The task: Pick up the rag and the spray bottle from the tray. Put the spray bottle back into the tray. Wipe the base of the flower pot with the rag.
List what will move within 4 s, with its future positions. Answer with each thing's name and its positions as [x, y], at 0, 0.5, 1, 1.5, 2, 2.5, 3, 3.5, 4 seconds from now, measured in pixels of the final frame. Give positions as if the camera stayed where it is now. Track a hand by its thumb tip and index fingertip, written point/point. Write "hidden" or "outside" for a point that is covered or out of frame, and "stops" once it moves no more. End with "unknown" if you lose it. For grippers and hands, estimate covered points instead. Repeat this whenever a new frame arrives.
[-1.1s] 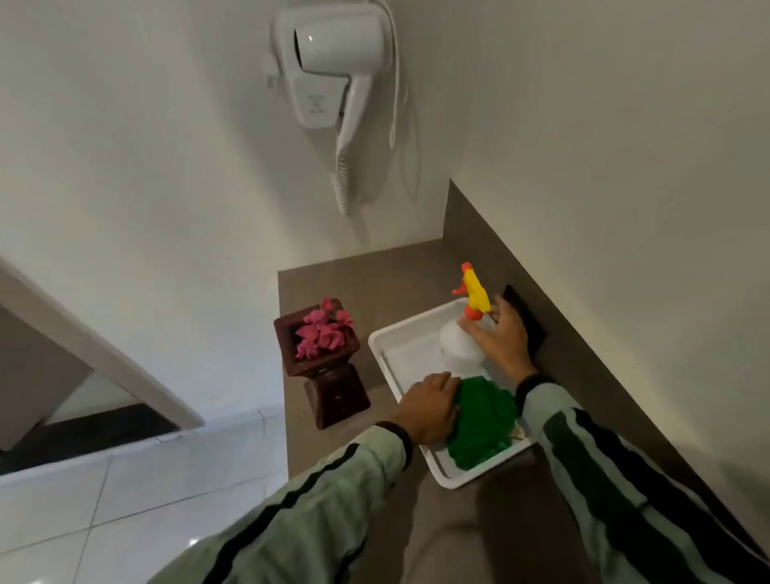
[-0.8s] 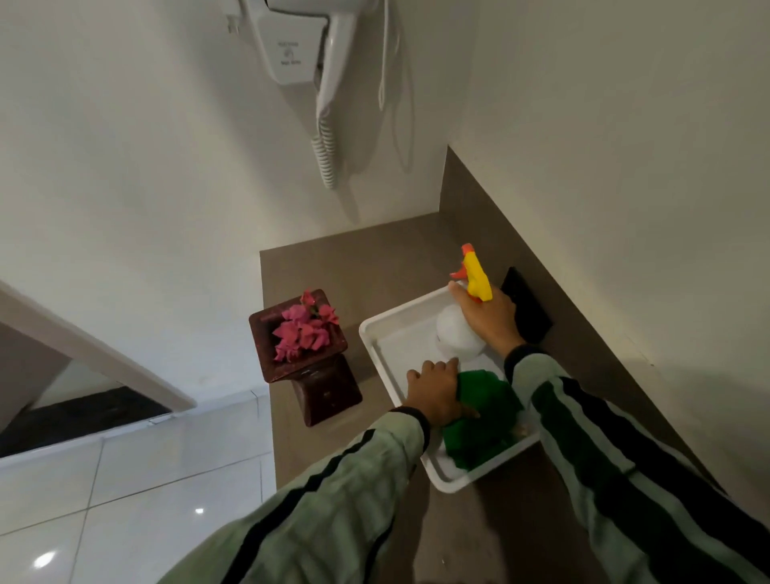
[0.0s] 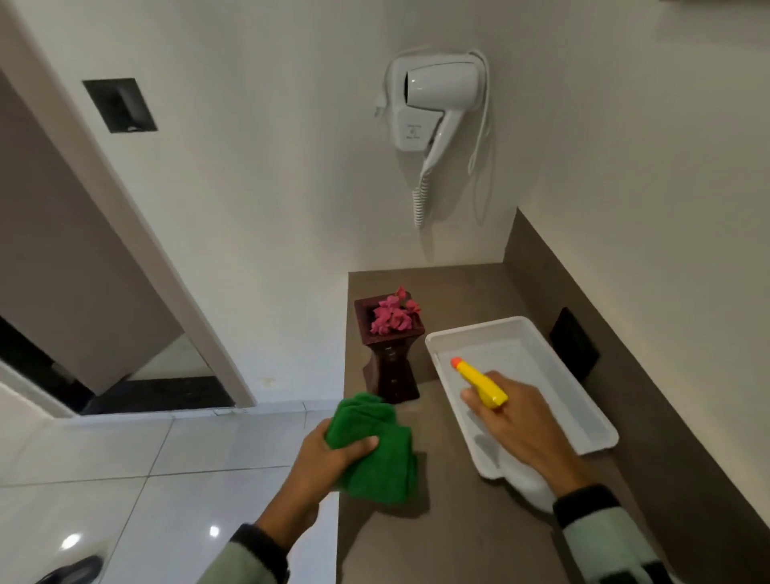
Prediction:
green rag: [374, 449] [339, 466] [364, 452] [402, 468] [412, 436] [408, 374] [374, 392] [395, 358] [384, 398]
white spray bottle with yellow nozzle: [515, 446] [502, 489] [541, 389] [523, 352] stops
left hand: [378, 445]/[361, 423] [339, 467]/[322, 445] [358, 458]/[345, 429] [399, 453]/[397, 442] [404, 381]/[403, 346] [384, 337]/[371, 286] [382, 339]/[372, 289] stops
right hand: [466, 389]/[479, 399] [466, 415]/[466, 410] [537, 328]/[545, 329] [527, 340]/[554, 331] [411, 423]/[415, 410] [391, 391]/[431, 367] [356, 416]/[381, 383] [375, 360]/[418, 350] [372, 414]/[407, 390]

